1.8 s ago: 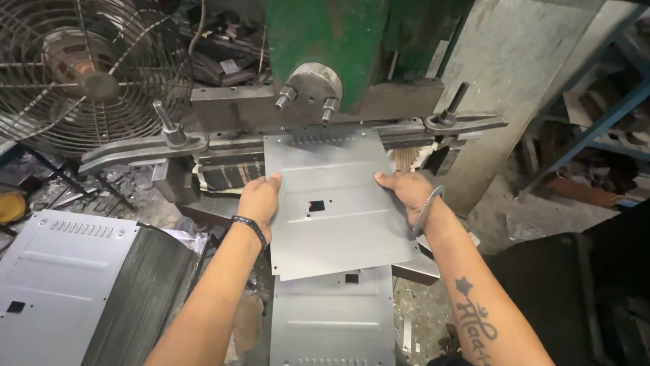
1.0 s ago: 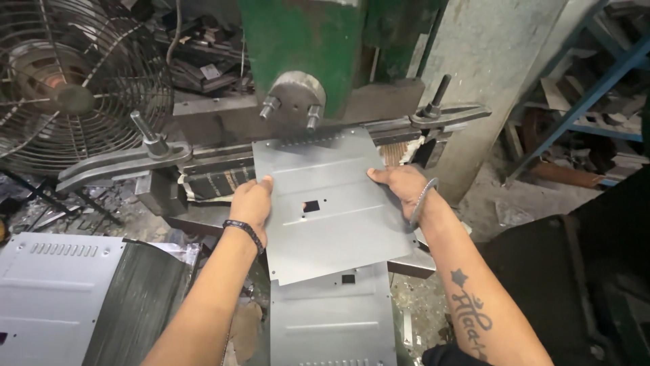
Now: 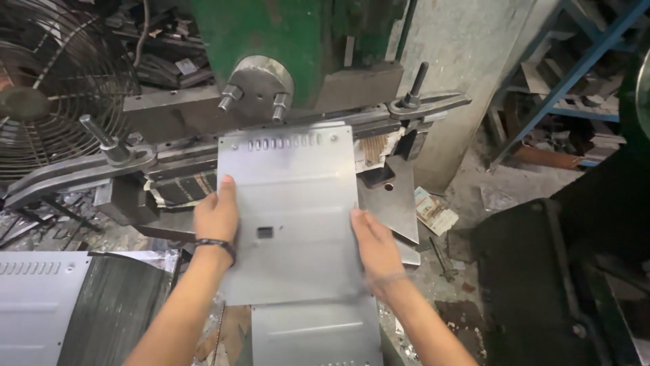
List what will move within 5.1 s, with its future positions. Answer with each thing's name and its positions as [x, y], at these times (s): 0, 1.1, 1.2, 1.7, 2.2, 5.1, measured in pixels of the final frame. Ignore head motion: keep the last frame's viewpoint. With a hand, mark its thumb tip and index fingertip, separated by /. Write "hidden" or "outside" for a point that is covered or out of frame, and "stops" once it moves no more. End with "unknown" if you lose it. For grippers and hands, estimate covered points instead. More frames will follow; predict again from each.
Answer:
grey vented metal panel: [290, 216] [289, 236] [288, 225] [292, 208] [296, 204] [293, 296]
left hand: [229, 179]/[232, 206] [239, 213]/[227, 211] [236, 200]/[248, 202] [239, 182]/[253, 183] [241, 177]/[254, 182] unknown
right hand: [356, 213]/[338, 217] [362, 240]/[349, 228] [360, 225]/[347, 217] [354, 200]/[346, 201] [354, 194]/[354, 202] [363, 292]/[357, 298]

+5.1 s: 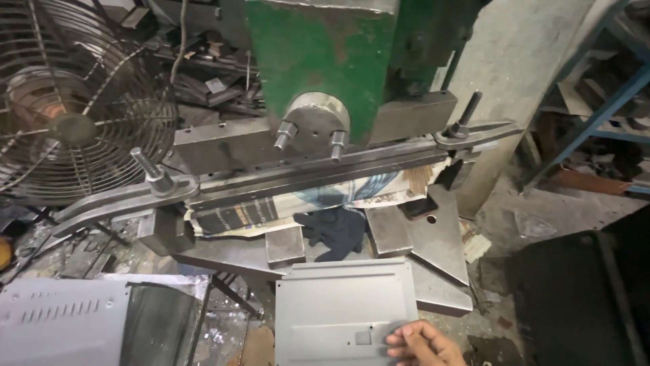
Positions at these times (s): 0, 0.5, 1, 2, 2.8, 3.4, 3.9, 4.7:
grey vented metal panel: hidden hidden [319, 296] [379, 256] [382, 261] [362, 264] [279, 363] [369, 259]
right hand: [408, 329]/[400, 334] [383, 331]/[377, 337] [402, 256]/[374, 267] [405, 216]/[402, 225] [406, 216]/[401, 224] [401, 239]/[388, 241] outside/[367, 354] [417, 249]/[401, 248]

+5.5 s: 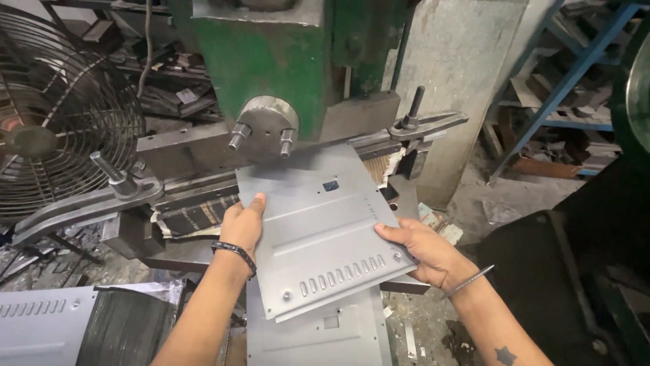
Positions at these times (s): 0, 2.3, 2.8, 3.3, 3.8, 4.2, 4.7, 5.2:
grey vented metal panel: [319, 229] [323, 340] stops
grey vented metal panel: [35, 333] hidden [313, 234] [316, 233] [315, 234] [313, 237] [228, 299] [288, 286]
right hand: [380, 226]/[373, 231] [355, 282]/[328, 296] [371, 209]/[374, 217] [369, 208]/[373, 216] [368, 208]/[371, 216] [367, 218]/[369, 225] [382, 296]/[332, 314] [356, 337]/[331, 307]

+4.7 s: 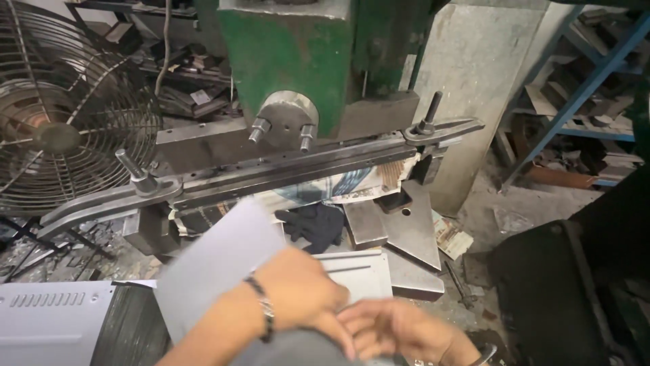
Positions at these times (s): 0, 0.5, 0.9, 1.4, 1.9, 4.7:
grey vented metal panel: [239, 300] [299, 289] [321, 241] [324, 232] [322, 232] [338, 347]
grey vented metal panel: [46, 331] [46, 331] [46, 331] [46, 331] [46, 331] [218, 317]
left hand: [348, 337]/[311, 299] [329, 264]/[318, 224] [264, 211]/[271, 213] [265, 199]/[275, 203] [264, 199]/[271, 207] unknown
right hand: [391, 304]/[341, 319] [364, 344]/[339, 312] [399, 262]/[376, 245] [400, 244]/[382, 238] [397, 240]/[376, 235] [333, 297]/[310, 297]

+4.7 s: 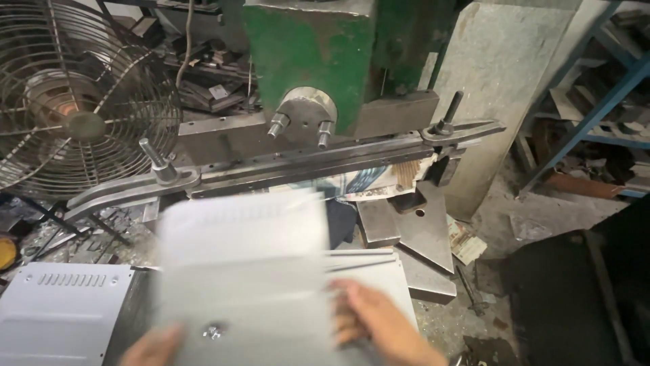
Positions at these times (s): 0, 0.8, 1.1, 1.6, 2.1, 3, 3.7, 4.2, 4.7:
grey vented metal panel: [244, 305] [338, 235] [340, 234] [338, 242] [323, 301] [345, 246] [344, 237] stops
right hand: [350, 292]/[327, 291] [381, 198]/[390, 197] [383, 197]/[380, 203] [382, 205]/[380, 203] [429, 247]/[380, 267] [417, 258]/[397, 244] [399, 233]/[390, 240] [396, 232]/[390, 237] [399, 230]/[388, 226]

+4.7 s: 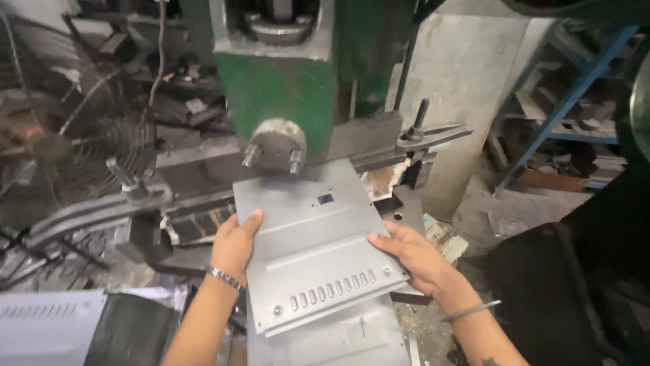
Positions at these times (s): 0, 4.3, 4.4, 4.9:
grey vented metal panel: [315, 244] [322, 343] stops
grey vented metal panel: [39, 336] outside outside [77, 358]
left hand: [259, 212]/[265, 217] [46, 359]/[10, 343] [67, 354]/[25, 341] [80, 318]/[39, 309]
right hand: [372, 236]/[362, 233] [327, 342]/[326, 337] [325, 340]/[324, 335] [298, 351]/[298, 349]

